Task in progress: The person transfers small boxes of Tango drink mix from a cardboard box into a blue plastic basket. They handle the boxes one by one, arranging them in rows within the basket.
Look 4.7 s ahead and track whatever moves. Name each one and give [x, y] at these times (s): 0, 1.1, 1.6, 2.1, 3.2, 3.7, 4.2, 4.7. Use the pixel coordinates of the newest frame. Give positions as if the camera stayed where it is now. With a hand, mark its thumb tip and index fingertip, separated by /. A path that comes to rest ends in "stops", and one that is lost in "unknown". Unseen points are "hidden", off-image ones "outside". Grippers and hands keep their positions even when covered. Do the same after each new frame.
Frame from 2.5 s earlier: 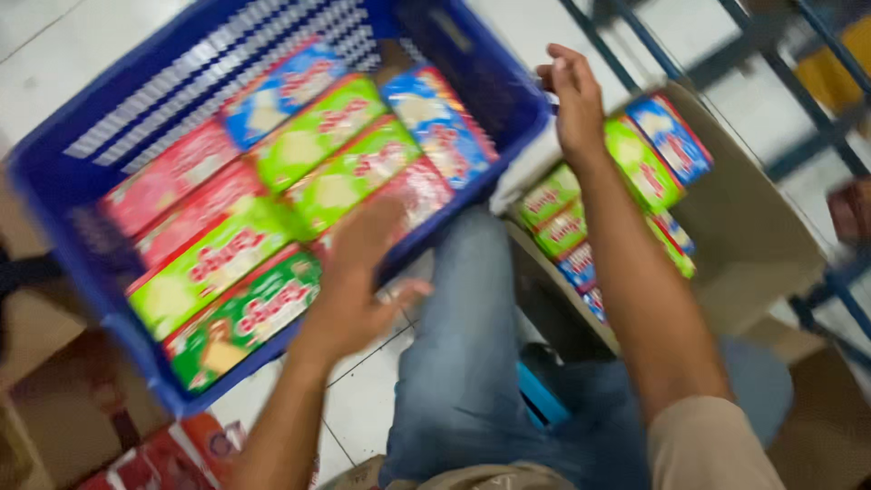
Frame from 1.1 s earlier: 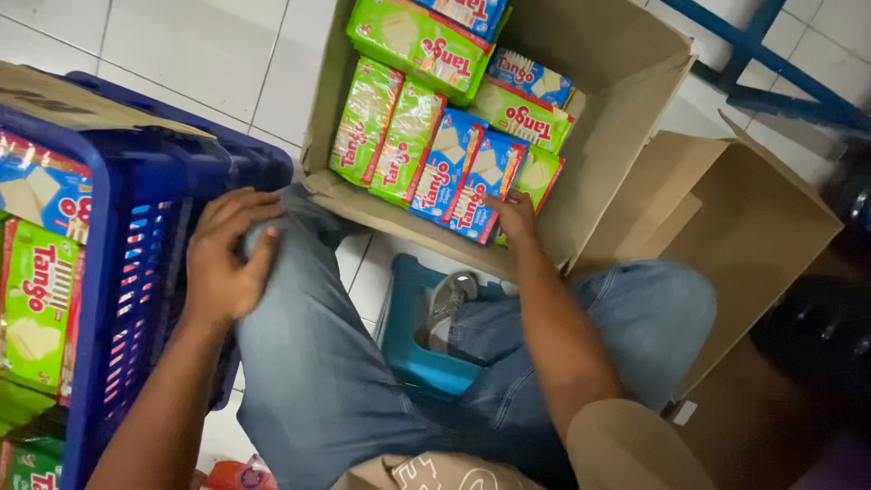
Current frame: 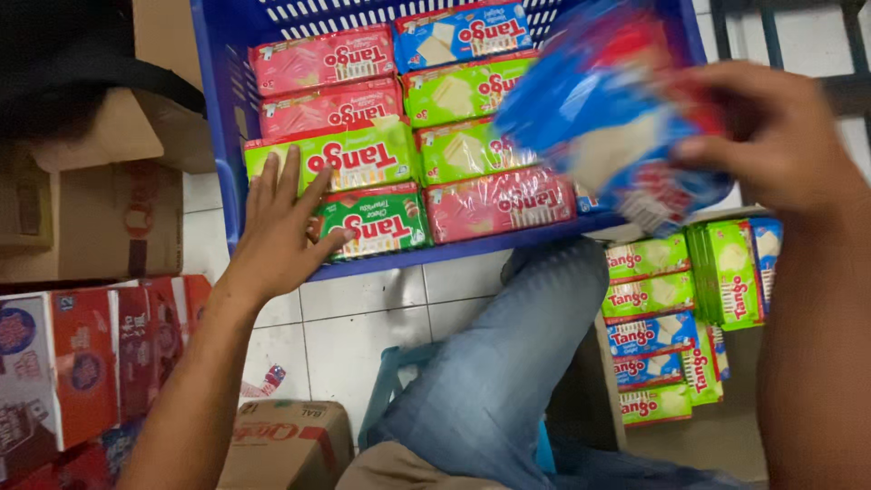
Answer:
blue Tango pack bundle: [615, 120] [500, 192] [503, 199] [512, 205] [502, 199] stops
blue Tango pack bundle: [651, 332] [651, 332] [651, 332] [651, 332] [651, 335] [666, 344] [760, 348] [716, 101]
left hand: [348, 240]/[331, 175] [516, 202]/[535, 151] [513, 206]/[546, 160] [537, 226]/[559, 158] [683, 325]/[684, 318] [679, 323]/[682, 316] [587, 315]/[595, 303] [269, 226]/[214, 175]
right hand: [683, 168]/[681, 100] [654, 106]/[673, 66] [703, 122]/[698, 108] [754, 143]/[703, 125] [635, 333]/[632, 351] [657, 347]/[654, 364] [752, 367]/[736, 357] [744, 178]/[782, 106]

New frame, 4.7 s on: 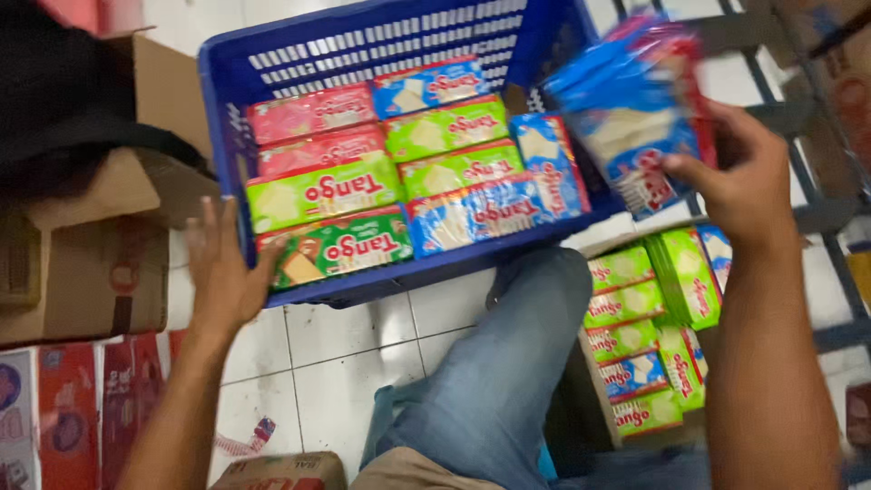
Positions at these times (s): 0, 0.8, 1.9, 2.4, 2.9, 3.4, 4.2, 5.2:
blue Tango pack bundle: [634, 117] [459, 154] [473, 162] [470, 161] [481, 157] [510, 161] [461, 157] [461, 157]
lime green Tango pack bundle: [623, 304] [623, 304] [623, 304] [623, 304] [623, 304] [623, 304] [621, 304] [642, 315]
left hand: [277, 244]/[228, 203] [342, 206]/[303, 147] [497, 194]/[492, 130] [497, 185]/[490, 135] [507, 184]/[529, 147] [521, 204]/[548, 181] [592, 280]/[608, 263] [446, 259]/[453, 254]
right hand: [663, 171]/[681, 117] [495, 102]/[491, 85] [648, 123]/[648, 123] [647, 124]/[646, 127] [661, 124]/[670, 115] [651, 310]/[658, 301] [606, 309]/[602, 323] [650, 324]/[636, 324]

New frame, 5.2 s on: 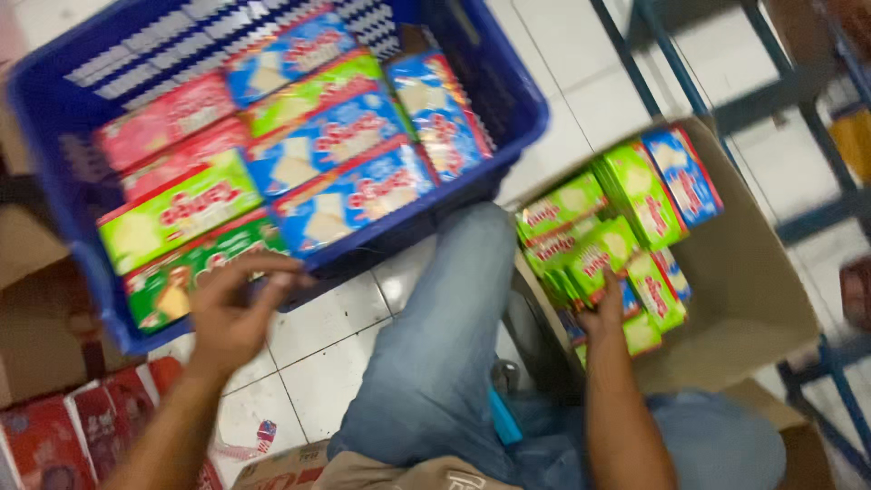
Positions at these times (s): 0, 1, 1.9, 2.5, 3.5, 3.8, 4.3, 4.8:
lime green Tango pack bundle: [593, 259] [277, 43] [278, 80] [301, 91] [301, 88] [311, 85] [301, 85] [301, 85]
left hand: [296, 282]/[305, 273] [119, 272]/[81, 250] [318, 149]/[289, 61] [365, 144]/[343, 69] [342, 145]/[338, 86] [350, 146]/[350, 86] [372, 165]/[365, 88] [514, 288]/[524, 272]
right hand: [601, 267]/[590, 270] [280, 28]/[269, 11] [455, 25]/outside [456, 24]/outside [454, 26]/outside [509, 25]/outside [596, 282]/[596, 274] [538, 266]/[540, 264]

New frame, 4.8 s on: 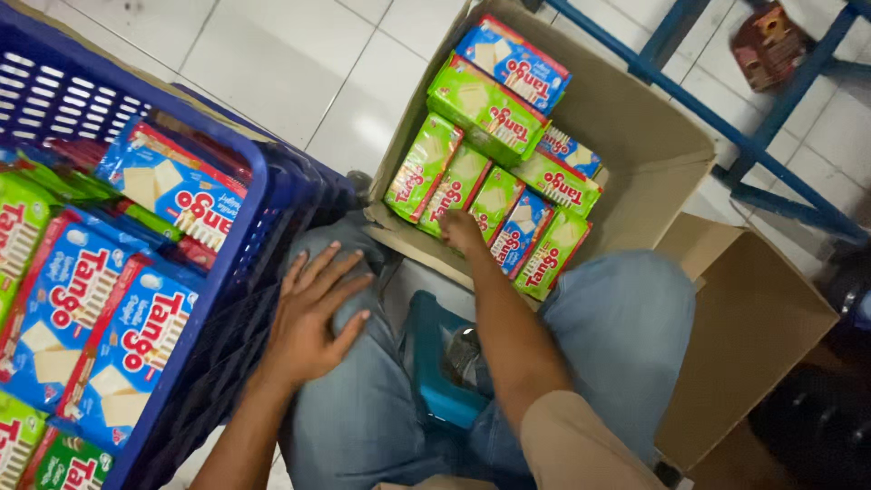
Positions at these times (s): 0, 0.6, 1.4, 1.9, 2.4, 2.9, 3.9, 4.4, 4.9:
lime green Tango pack bundle: [423, 166] [417, 157] [425, 70] outside outside outside outside outside outside
left hand: [373, 321]/[377, 294] [339, 298]/[358, 283] outside outside outside outside outside outside outside
right hand: [440, 224]/[444, 217] [405, 187]/[427, 197] [455, 156]/[453, 144] outside outside outside [177, 124]/[151, 60] [149, 142]/[136, 78] [148, 144]/[137, 75]

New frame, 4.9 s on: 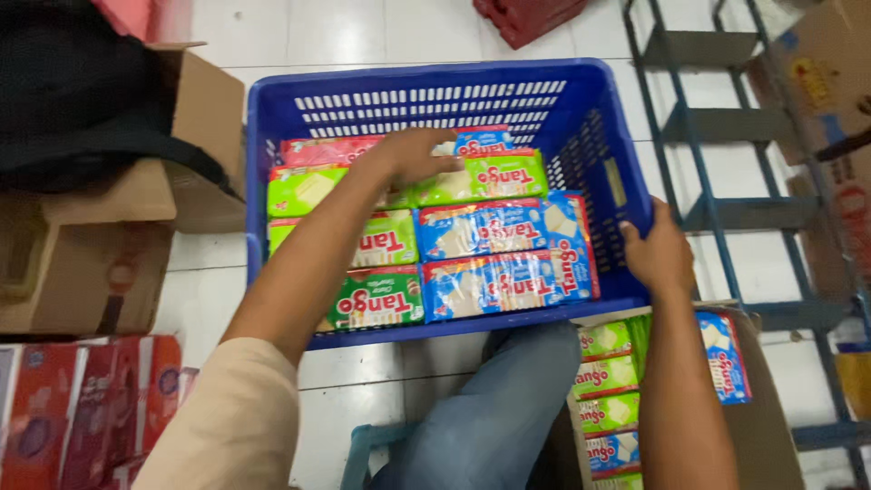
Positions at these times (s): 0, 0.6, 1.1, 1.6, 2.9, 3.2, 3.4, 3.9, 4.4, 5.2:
lime green Tango pack bundle: [480, 178] [479, 184] [450, 176] [461, 175] stops
lime green Tango pack bundle: [641, 347] [641, 347] [641, 347] [641, 347] [641, 347] [641, 347] [641, 347] [676, 360] [681, 359] [717, 376]
left hand: [462, 170]/[452, 144] [507, 188]/[494, 165] [551, 208]/[535, 207] [548, 247]/[535, 243] unknown
right hand: [627, 232]/[652, 207] [626, 233]/[653, 207] [638, 235]/[657, 209] [642, 242]/[658, 211] [596, 436]/[593, 429] [596, 444]/[594, 438] [626, 442]/[624, 436] [699, 397]/[689, 411] [703, 393]/[694, 415] [730, 420]/[712, 417]

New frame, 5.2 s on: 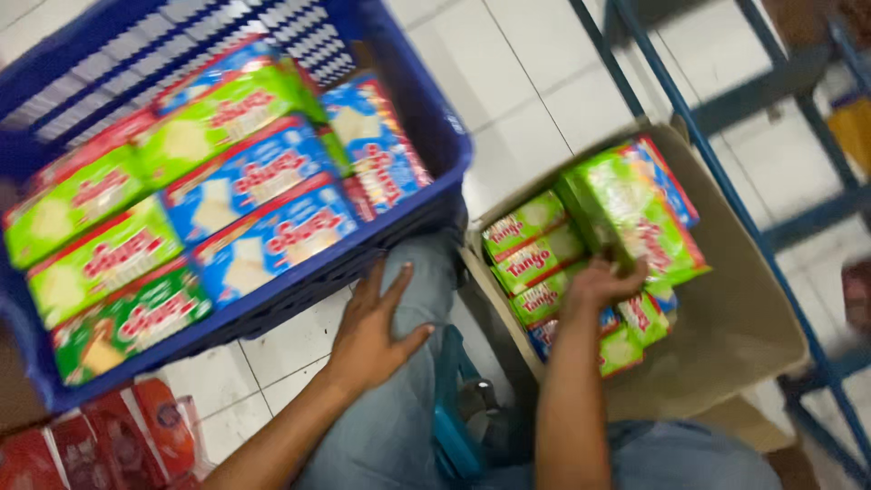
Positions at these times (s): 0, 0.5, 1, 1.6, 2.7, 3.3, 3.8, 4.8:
lime green Tango pack bundle: [637, 218] [475, 74] [38, 87] [44, 144] [53, 156] [8, 165] outside [4, 153]
left hand: [433, 335]/[411, 271] [113, 337]/[108, 322] [21, 310]/outside [29, 306]/outside [52, 150]/[57, 136] [55, 151]/[36, 105] [91, 181]/[49, 122] [65, 198]/[26, 145]
right hand: [646, 263]/[634, 266] [518, 138]/[517, 133] [40, 89]/[114, 69] [83, 153]/[132, 137] [376, 79]/[404, 59] [383, 78]/[411, 60] [384, 77]/[412, 59] [463, 36]/[469, 31]

